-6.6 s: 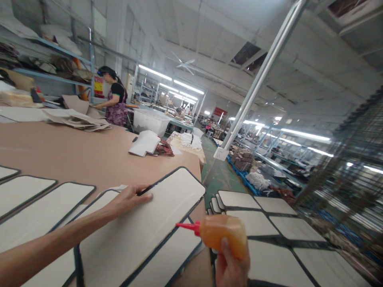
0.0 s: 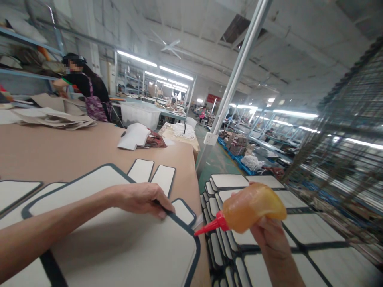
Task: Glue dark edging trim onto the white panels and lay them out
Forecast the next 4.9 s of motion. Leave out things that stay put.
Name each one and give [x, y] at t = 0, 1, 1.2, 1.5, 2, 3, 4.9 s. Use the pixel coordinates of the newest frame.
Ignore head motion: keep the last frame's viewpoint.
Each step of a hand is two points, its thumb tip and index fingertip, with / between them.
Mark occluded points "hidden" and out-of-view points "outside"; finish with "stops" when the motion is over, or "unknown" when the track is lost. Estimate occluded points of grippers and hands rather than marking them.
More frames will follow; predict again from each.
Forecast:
glue squeeze bottle with red nozzle: [251, 207] [248, 213] [246, 217] [243, 224] [245, 234] [249, 235] [213, 212]
white panel with dark trim: [117, 239] [108, 233] [106, 235] [101, 237] [101, 230] [101, 233] [109, 245]
left hand: [164, 218]/[175, 220] [156, 203]/[150, 212] [157, 201]/[152, 209] [156, 198]/[155, 206] [153, 191]/[158, 195] [146, 183]/[151, 183] [134, 189]/[133, 198]
right hand: [256, 211]/[252, 183] [249, 220]/[257, 196] [247, 221]/[251, 196] [245, 226]/[246, 200] [250, 235]/[249, 209] [250, 240]/[266, 221] [214, 215]/[223, 202]

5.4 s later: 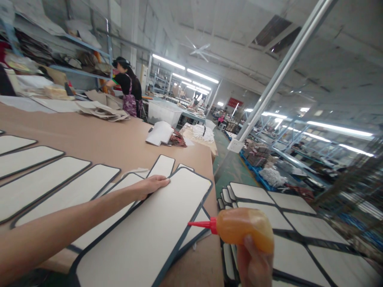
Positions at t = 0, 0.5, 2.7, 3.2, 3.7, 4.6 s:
glue squeeze bottle with red nozzle: [243, 228] [246, 236] hidden [249, 240] [218, 222] [246, 247]
white panel with dark trim: [147, 231] [156, 230] [181, 188] [190, 188] [199, 188] [172, 195]
left hand: [176, 182]/[172, 186] [182, 176]/[178, 179] [170, 165]/[174, 167] unknown
right hand: [245, 232]/[256, 218] [249, 239]/[260, 221] unknown

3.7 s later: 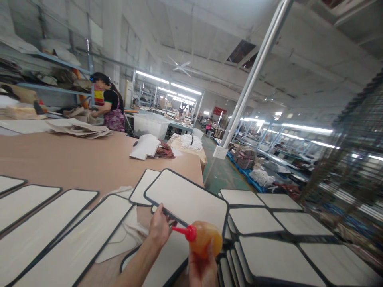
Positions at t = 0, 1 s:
glue squeeze bottle with red nozzle: [205, 238] [235, 263]
white panel with dark trim: [186, 203] [153, 216]
left hand: [164, 205]/[170, 204] [155, 197]/[164, 186]
right hand: [214, 241]/[210, 232] [246, 264]/[234, 253]

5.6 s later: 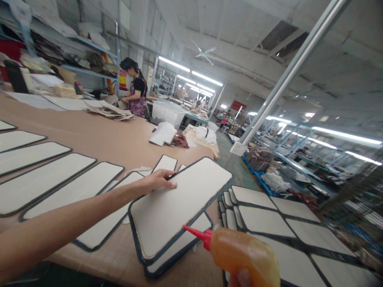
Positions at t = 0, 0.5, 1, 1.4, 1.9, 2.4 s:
glue squeeze bottle with red nozzle: hidden hidden [245, 240] [251, 215] [240, 217] [233, 221]
white panel with dark trim: [178, 206] [183, 197] [185, 196] [186, 210] [183, 213] [184, 213]
left hand: [180, 187]/[183, 181] [181, 182]/[185, 178] [183, 182]/[186, 176] [187, 188]/[193, 181] [180, 195]/[190, 187] [181, 196]/[191, 187]

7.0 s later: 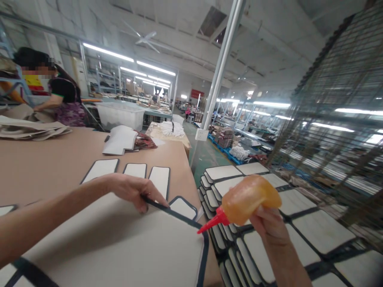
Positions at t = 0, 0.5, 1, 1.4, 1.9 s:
glue squeeze bottle with red nozzle: [248, 200] [226, 198] [235, 205] [243, 204] [242, 215]
right hand: [254, 205]/[250, 187] [231, 199]/[227, 172] [236, 209]/[234, 186] [243, 210]/[251, 192] [240, 219]/[244, 196]

